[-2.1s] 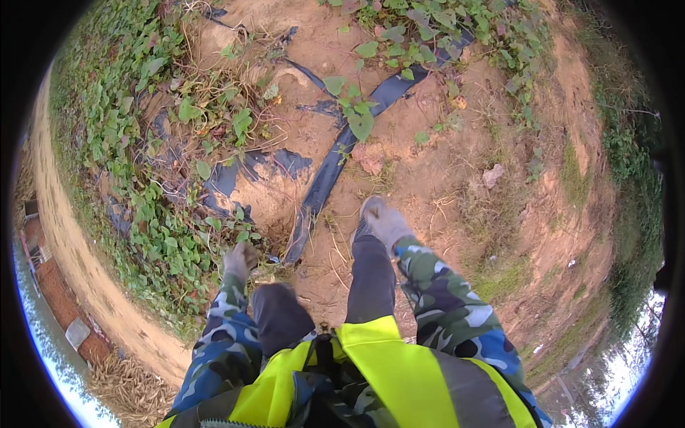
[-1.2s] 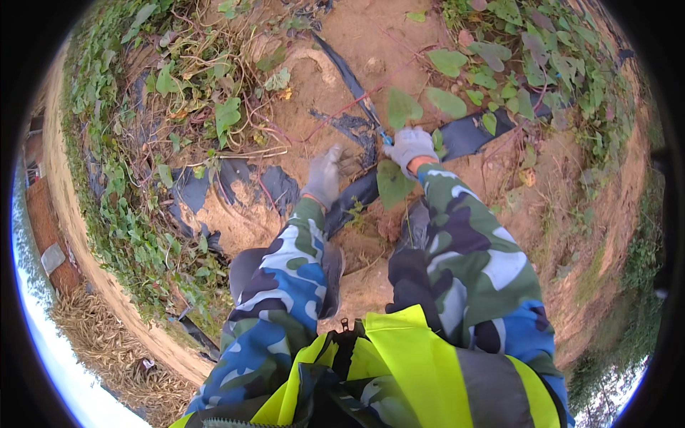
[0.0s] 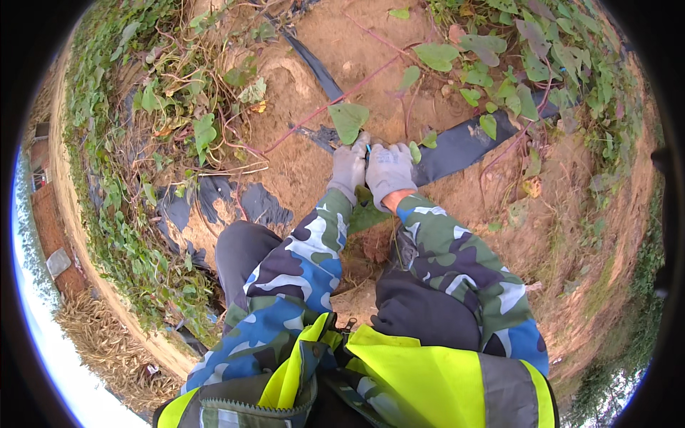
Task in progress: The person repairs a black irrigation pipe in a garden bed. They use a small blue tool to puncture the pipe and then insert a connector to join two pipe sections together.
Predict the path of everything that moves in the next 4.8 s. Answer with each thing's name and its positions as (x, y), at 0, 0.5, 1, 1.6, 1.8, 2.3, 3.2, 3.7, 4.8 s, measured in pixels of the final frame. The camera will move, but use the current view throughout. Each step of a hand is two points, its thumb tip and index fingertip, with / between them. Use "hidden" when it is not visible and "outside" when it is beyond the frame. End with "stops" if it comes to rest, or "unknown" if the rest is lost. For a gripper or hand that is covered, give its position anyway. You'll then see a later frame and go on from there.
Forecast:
wide black irrigation hose with blue valves: (449, 152) (459, 145) (427, 168) (426, 172) (427, 169) (430, 172) (433, 171) (438, 171) (434, 179)
trailing vine with heart-shaped leaves: (375, 166) (383, 159) (386, 145) stops
left hand: (366, 136)/(370, 140) (378, 150)/(378, 157) (387, 162)/(371, 167) (385, 164)/(373, 167) (390, 160)/(376, 167) (390, 163)/(378, 169) (392, 162)/(380, 166) (393, 163)/(380, 168) (392, 167)/(381, 171)
right hand: (372, 158)/(376, 157) (379, 159)/(382, 155) (368, 145)/(367, 150) (361, 145)/(370, 153) (366, 139)/(368, 149) (365, 143)/(368, 143) (368, 143)/(373, 150) (370, 139)/(376, 146) (367, 153)/(371, 156)

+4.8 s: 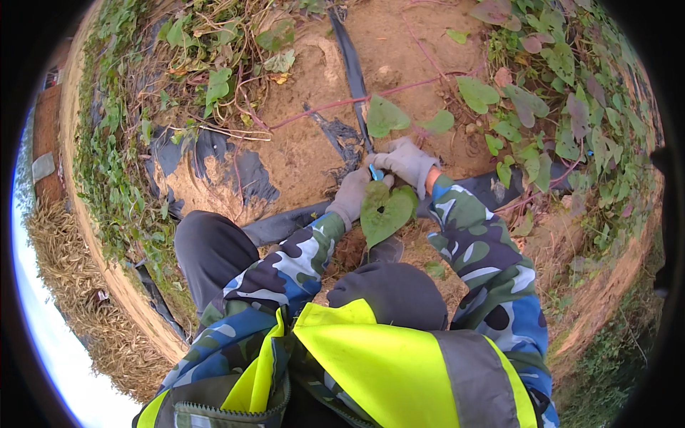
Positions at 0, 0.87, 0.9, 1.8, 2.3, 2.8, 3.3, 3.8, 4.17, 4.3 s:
wide black irrigation hose with blue valves: (426, 203) (436, 248) (436, 253) (491, 233) (493, 211) (493, 211) (547, 196) (590, 200) (598, 197) (601, 199)
narrow black drip tape: (355, 80) (350, 54) stops
trailing vine with heart-shaped leaves: (394, 166) (432, 185) (430, 181) (589, 226) hidden hidden hidden hidden hidden hidden
tangle of leafy sweet potato vines: (557, 96) (557, 96) (557, 96) (557, 96) (557, 96) (557, 96) (557, 96) (574, 111) (632, 107) (643, 110)
left hand: (391, 183)/(379, 182) (412, 241)/(402, 237) (412, 250)/(400, 246) (480, 409)/(474, 391) (612, 210)/(602, 173) (600, 176)/(591, 169) (579, 169)/(566, 173) (613, 189)/(600, 192) stops
right hand: (372, 161)/(375, 164) (456, 218)/(476, 230) (456, 227)/(476, 238) (604, 292)/(593, 284) (642, 256)/(633, 252) (618, 167)/(611, 165) (584, 181)/(580, 180) (598, 157)/(594, 152) (633, 95)/(626, 101) (612, 153)/(610, 155)

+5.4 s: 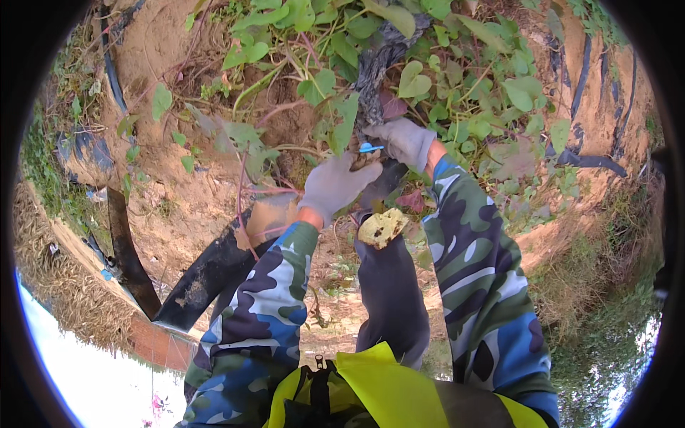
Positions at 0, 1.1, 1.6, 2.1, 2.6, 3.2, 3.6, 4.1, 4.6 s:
wide black irrigation hose with blue valves: (387, 178) (391, 178) (385, 189) (396, 210) (391, 235) (397, 309) (415, 306) (452, 306) (478, 344)
left hand: (377, 170)/(353, 166) (379, 160)/(356, 162) (382, 172)/(361, 167) (401, 201)/(378, 202) (408, 238)/(382, 238) (425, 340)/(400, 338) (466, 350)/(449, 361) (473, 367)/(457, 372) (479, 414)/(475, 413)
right hand: (366, 131)/(363, 133) (361, 132)/(356, 129) (353, 142)/(372, 134) (395, 175)/(395, 170) (402, 218)/(396, 214) (424, 327)/(422, 315) (482, 274)/(456, 277) (487, 308)/(476, 293) (516, 358)/(505, 362)

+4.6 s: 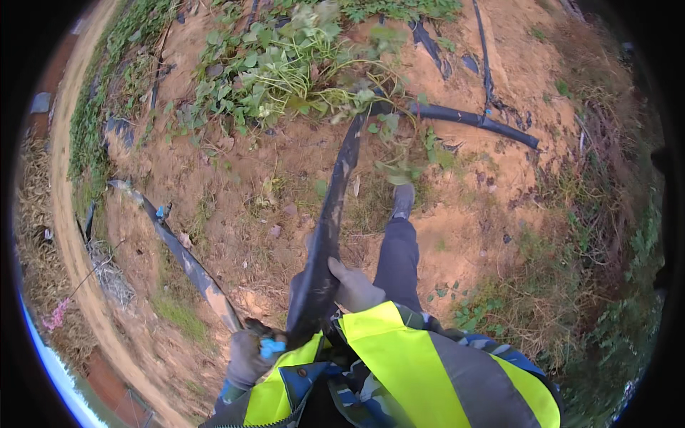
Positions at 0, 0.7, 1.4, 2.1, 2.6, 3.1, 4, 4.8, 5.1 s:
wide black irrigation hose with blue valves: (317, 278) (399, 208) (403, 158) (399, 132) (396, 127) (396, 120) (403, 125) stops
narrow black drip tape: (377, 56) (377, 56) (377, 56) (377, 56) (389, 67) stops
left hand: (286, 344)/(281, 342) (265, 312)/(257, 302) (402, 110)/(379, 119) (402, 96)/(400, 103) (404, 99)/(400, 105) (402, 93)/(401, 103) (406, 95)/(407, 102) stops
right hand: (339, 253)/(321, 257) (432, 161)/(418, 171) (406, 183)/(405, 207) (440, 102)/(440, 113) (392, 87)/(394, 102) (398, 86)/(392, 97) (399, 90)/(399, 100) stops

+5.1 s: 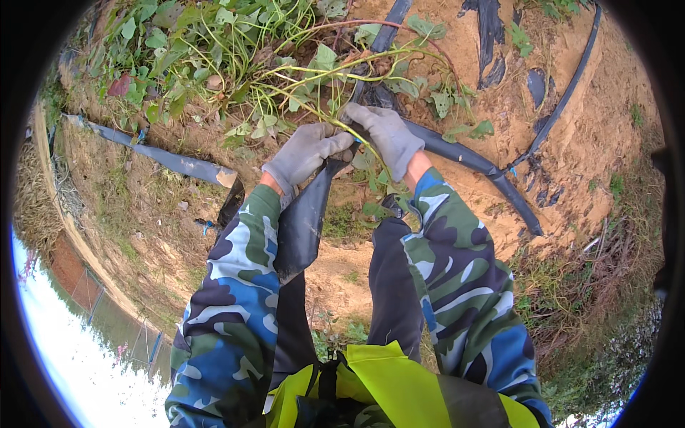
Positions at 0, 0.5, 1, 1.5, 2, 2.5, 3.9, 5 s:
wide black irrigation hose with blue valves: (311, 195) (312, 197) (311, 196) (310, 184) (307, 186) (312, 199) (324, 181) (454, 169)
narrow black drip tape: (384, 39) (384, 38) (382, 42) (379, 40) (379, 36) (379, 44) (403, 7) hidden
left hand: (351, 135)/(349, 144) (352, 133)/(351, 144) (353, 137)/(355, 143) (350, 139)/(348, 145) (345, 139)/(348, 148) (355, 139)/(354, 151) (282, 202)/(284, 199) (501, 172)/(489, 154)
right hand: (349, 109)/(347, 120) (342, 115)/(350, 125) (342, 114)/(340, 127) (340, 126)/(347, 127) (335, 116)/(346, 130) (358, 118)/(349, 125) (473, 262)/(472, 259) (516, 212)/(509, 211)

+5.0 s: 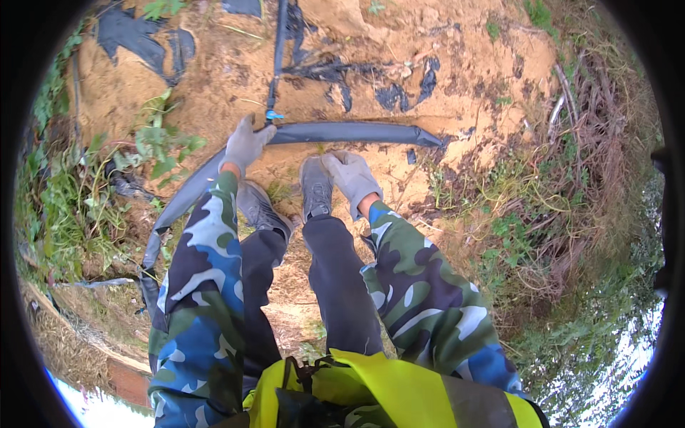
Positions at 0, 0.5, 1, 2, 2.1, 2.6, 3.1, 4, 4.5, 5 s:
wide black irrigation hose with blue valves: (193, 187) (196, 187) (197, 183) (201, 181) (200, 182) (199, 183) (199, 184) (200, 185) (205, 195) (196, 203)
narrow black drip tape: (279, 45) (279, 45) (263, 55) (264, 53) (264, 53) (269, 50) (268, 54) (271, 40) stops
left hand: (271, 127)/(253, 119) (290, 126)/(274, 122) (287, 127)/(274, 121) (281, 128)/(273, 122) (282, 128)/(273, 122) (281, 130)/(272, 124) (282, 133)/(276, 124) (283, 135)/(275, 130) (294, 155)/(284, 148) (272, 186)/(255, 166)
right hand: (327, 157)/(330, 157) (314, 118)/(316, 122) (273, 107)/(273, 110) (268, 109)/(278, 111) (270, 111)/(280, 113) (266, 111)/(287, 107) (263, 117)/(280, 117) (263, 112)/(278, 116) (306, 130)/(319, 127) (343, 158)/(351, 140)

